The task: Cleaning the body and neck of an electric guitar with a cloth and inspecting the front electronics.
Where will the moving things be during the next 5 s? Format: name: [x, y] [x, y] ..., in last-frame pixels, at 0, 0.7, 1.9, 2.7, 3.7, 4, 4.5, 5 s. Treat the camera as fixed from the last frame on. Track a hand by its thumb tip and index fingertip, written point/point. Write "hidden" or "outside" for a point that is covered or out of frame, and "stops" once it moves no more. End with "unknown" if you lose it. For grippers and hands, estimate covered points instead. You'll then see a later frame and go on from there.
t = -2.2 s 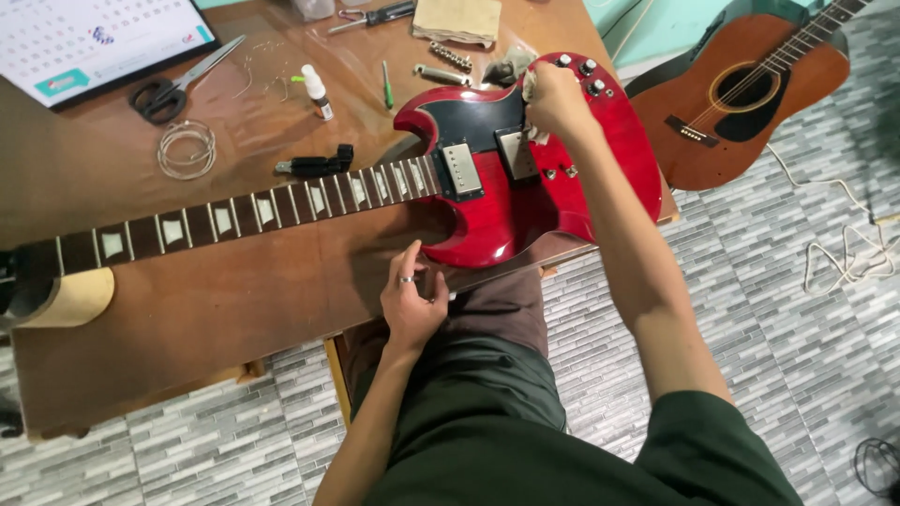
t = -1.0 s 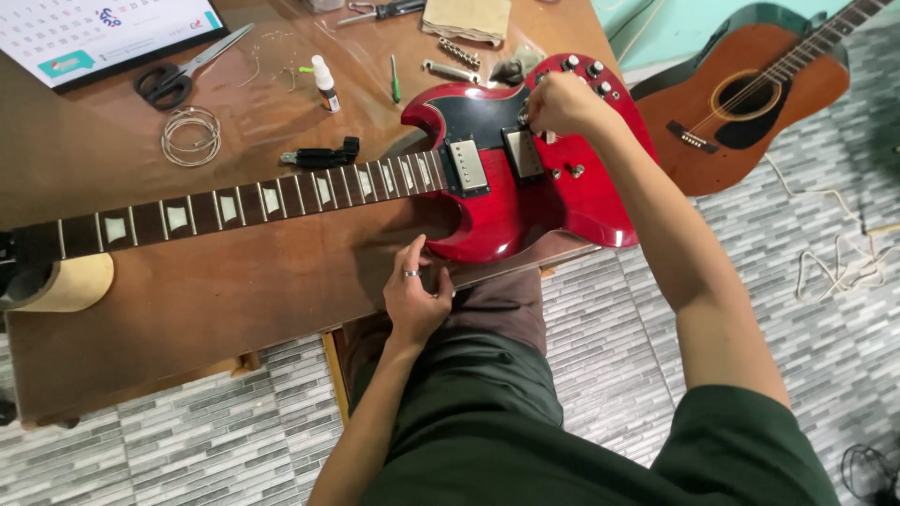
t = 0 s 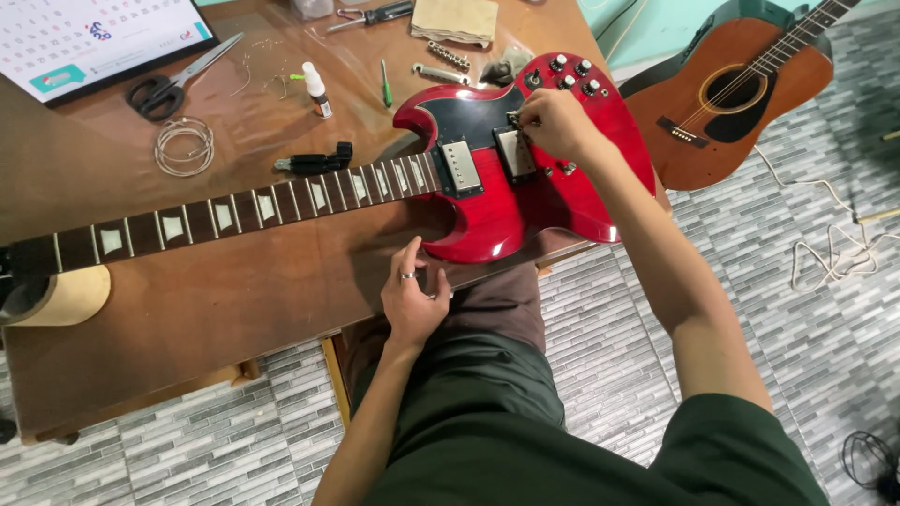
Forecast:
small crumpled beige cloth: [520, 124] [521, 118] [532, 143] [542, 197] [533, 151] [559, 196] [490, 174] [485, 169]
right hand: [535, 126]/[527, 131] [533, 118]/[530, 118] [537, 152]/[532, 141] [547, 196]/[547, 198] [541, 158]/[544, 160] [562, 200]/[565, 204] [497, 178]/[492, 176] [492, 178]/[488, 176]

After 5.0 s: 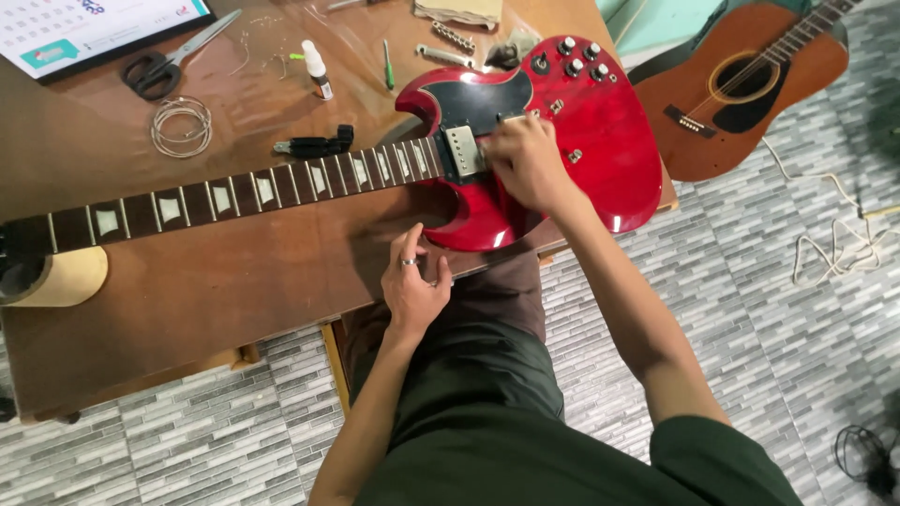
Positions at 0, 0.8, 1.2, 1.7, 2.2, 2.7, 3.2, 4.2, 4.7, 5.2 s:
small crumpled beige cloth: [487, 152] [505, 161] [493, 139] [504, 180] [458, 190] [485, 184] [465, 200] [481, 215] [499, 233] [545, 210]
right hand: [494, 161]/[490, 160] [512, 167]/[509, 166] [499, 142]/[497, 143] [504, 181]/[500, 185] [468, 187]/[462, 189] [493, 181]/[482, 184] [465, 236]/[456, 214] [497, 221]/[497, 228] [504, 255]/[498, 239] [538, 241]/[531, 224]

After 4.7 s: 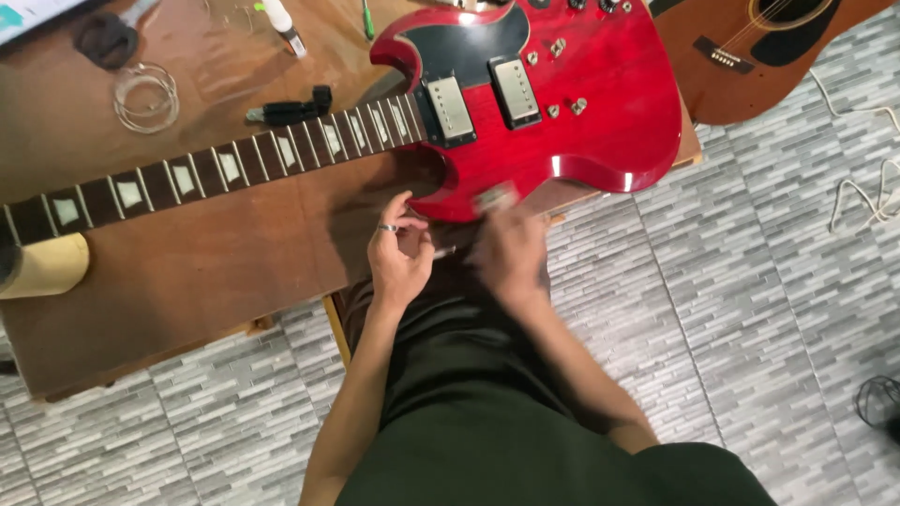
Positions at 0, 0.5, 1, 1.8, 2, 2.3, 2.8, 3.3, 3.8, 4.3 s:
small crumpled beige cloth: [494, 200] [545, 173] [556, 159] [638, 161] [650, 157] [645, 153] [663, 103] [635, 146] [607, 34] [642, 8]
right hand: [500, 224]/[493, 206] [537, 208]/[529, 189] [549, 182]/[547, 167] [642, 184]/[637, 168] [646, 180]/[641, 165] [634, 169]/[636, 159] [649, 106]/[674, 90] [606, 171]/[640, 137] [625, 77]/[613, 33] outside/[643, 19]

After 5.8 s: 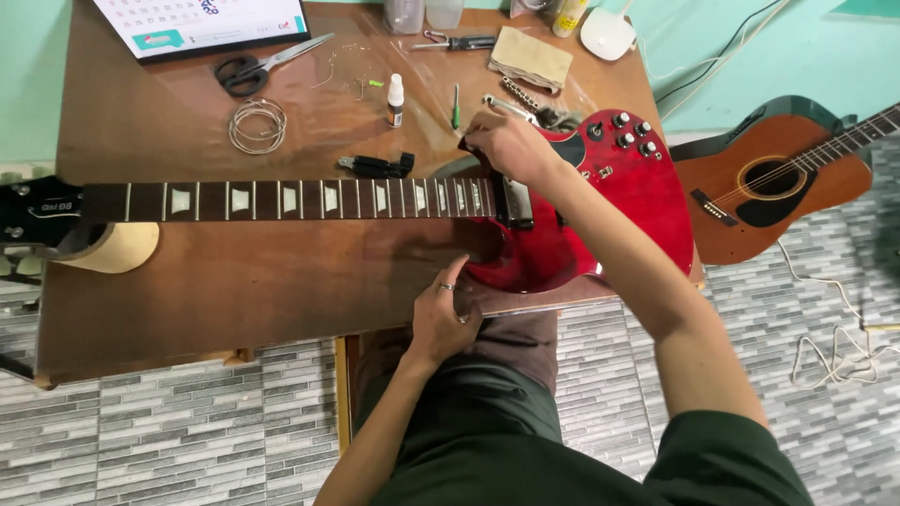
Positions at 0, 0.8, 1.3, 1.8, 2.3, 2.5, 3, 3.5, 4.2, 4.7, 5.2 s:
small crumpled beige cloth: [468, 141] [485, 161] [491, 168] [495, 198] [506, 220] [497, 220] [482, 166] [486, 169] [494, 219] [557, 211] [530, 198]
right hand: [476, 146]/[468, 149] [487, 159]/[483, 162] [503, 175]/[499, 169] [504, 198]/[498, 201] [510, 209]/[510, 210] [498, 210]/[493, 210] [492, 155]/[492, 170] [488, 159]/[484, 166] [496, 231]/[496, 230] [555, 224]/[553, 218] [532, 199]/[524, 184]

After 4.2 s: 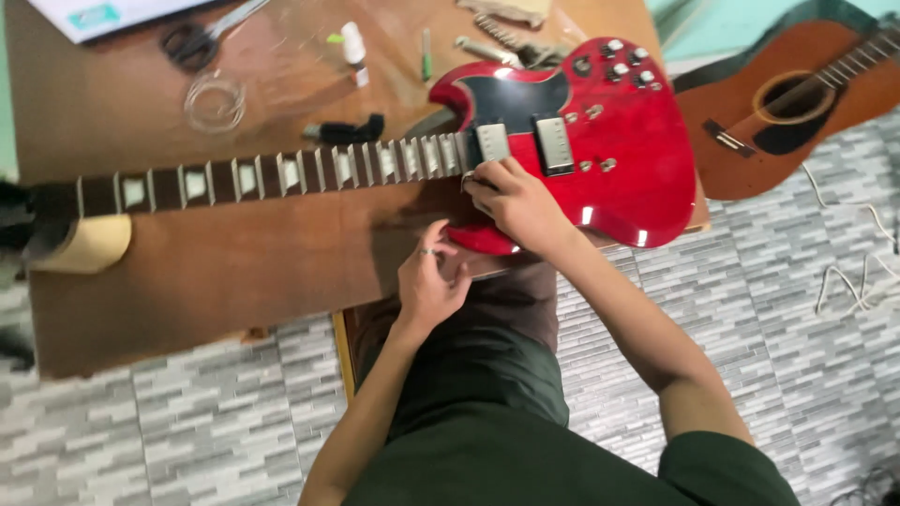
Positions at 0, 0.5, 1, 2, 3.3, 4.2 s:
small crumpled beige cloth: [471, 183] [541, 167] [511, 155] [599, 152] [600, 150] [593, 156]
right hand: [474, 195]/[474, 194] [540, 180]/[538, 175] [515, 156]/[503, 141] [608, 156]/[600, 156] [596, 119]/[595, 126] [588, 103]/[607, 128]

